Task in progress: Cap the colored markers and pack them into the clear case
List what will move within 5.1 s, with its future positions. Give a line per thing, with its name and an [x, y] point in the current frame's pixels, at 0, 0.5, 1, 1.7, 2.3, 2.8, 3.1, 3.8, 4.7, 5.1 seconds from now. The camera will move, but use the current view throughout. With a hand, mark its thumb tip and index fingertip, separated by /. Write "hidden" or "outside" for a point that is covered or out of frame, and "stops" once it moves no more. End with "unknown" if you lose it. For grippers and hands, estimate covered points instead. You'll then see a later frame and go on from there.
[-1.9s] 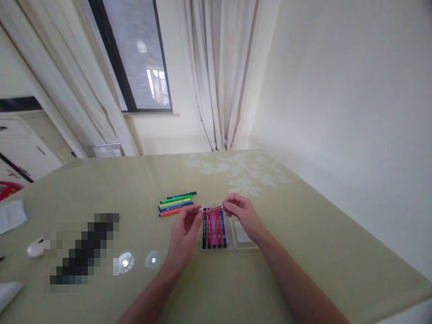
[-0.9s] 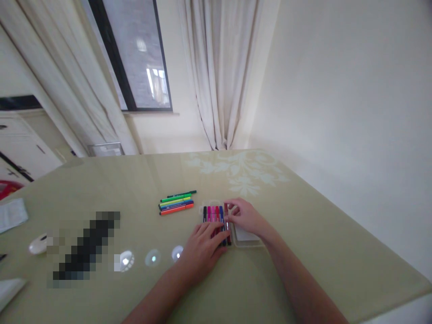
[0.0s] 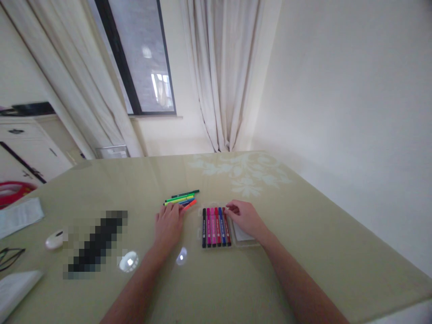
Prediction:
orange marker: [188, 207] [217, 212] [230, 213] [232, 224] stops
dark purple marker: [186, 202] [186, 202] [186, 202] [186, 202] [184, 206] [217, 216] [244, 216] [233, 226] stops
light blue marker: [184, 201] [184, 201] [184, 201] [184, 201] [184, 201] [184, 201] [184, 201] [184, 201] [188, 209] [206, 207]
left hand: [184, 209]/[185, 210] [212, 217]/[218, 217] [226, 237]/[228, 222] [224, 247]/[237, 240] [178, 211]/[178, 206] [212, 220]/[214, 219] [229, 247]/[232, 230] [226, 247]/[234, 232] [181, 211]/[182, 211] [200, 209]/[202, 207]
right hand: [226, 211]/[224, 210] [219, 205]/[219, 210] [230, 195]/[233, 198] [231, 214]/[230, 216] [231, 209]/[230, 213] [219, 206]/[219, 208] [237, 193]/[234, 196] [229, 209]/[228, 211] [229, 207]/[228, 210] [215, 211]/[215, 207]

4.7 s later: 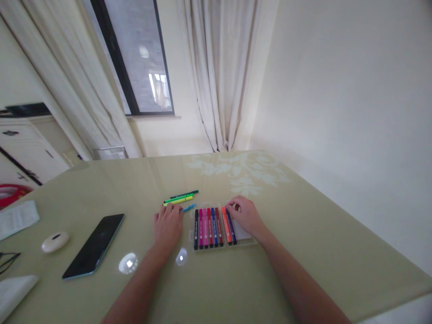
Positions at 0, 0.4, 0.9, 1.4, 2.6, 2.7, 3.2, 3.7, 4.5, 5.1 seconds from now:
light blue marker: [187, 209] [205, 207] [228, 209] [228, 222] [227, 227] stops
yellow marker: [179, 201] [179, 201] [179, 201] [179, 201] [179, 201] [179, 201] [181, 206] [211, 211] [231, 227] [232, 229]
clear plastic marker case: [223, 228] [223, 228] [223, 229] [216, 229] [216, 229] [216, 231] [215, 232] stops
left hand: [180, 211]/[181, 212] [199, 209]/[201, 207] [227, 239]/[227, 223] [227, 249]/[228, 226] [230, 251]/[230, 231] [231, 251]/[230, 233] [172, 209]/[174, 205] [210, 217]/[209, 215] [229, 253]/[235, 234] [231, 252]/[236, 237]
right hand: [228, 206]/[227, 210] [215, 210]/[214, 207] [229, 196]/[229, 198] [225, 209]/[224, 203] [225, 213]/[216, 211] [226, 212]/[216, 212] [228, 209]/[219, 209] [219, 205]/[217, 208] [229, 214]/[226, 208] [232, 219]/[227, 216]

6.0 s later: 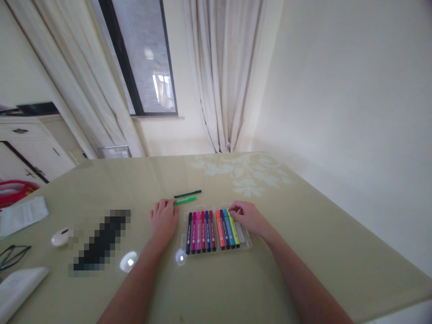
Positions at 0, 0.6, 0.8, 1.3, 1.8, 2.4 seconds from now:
bright green marker: [184, 202] [222, 209] [236, 214] [235, 227] stops
left hand: [174, 206]/[174, 202] [217, 219]/[218, 215] [233, 244]/[234, 227] [233, 251]/[240, 233] [234, 244]/[236, 232] [180, 205]/[180, 199]
right hand: [232, 212]/[229, 214] [226, 198]/[225, 205] [238, 191]/[231, 196] [229, 209]/[229, 208] [231, 208]/[232, 212] [230, 210]/[230, 212]

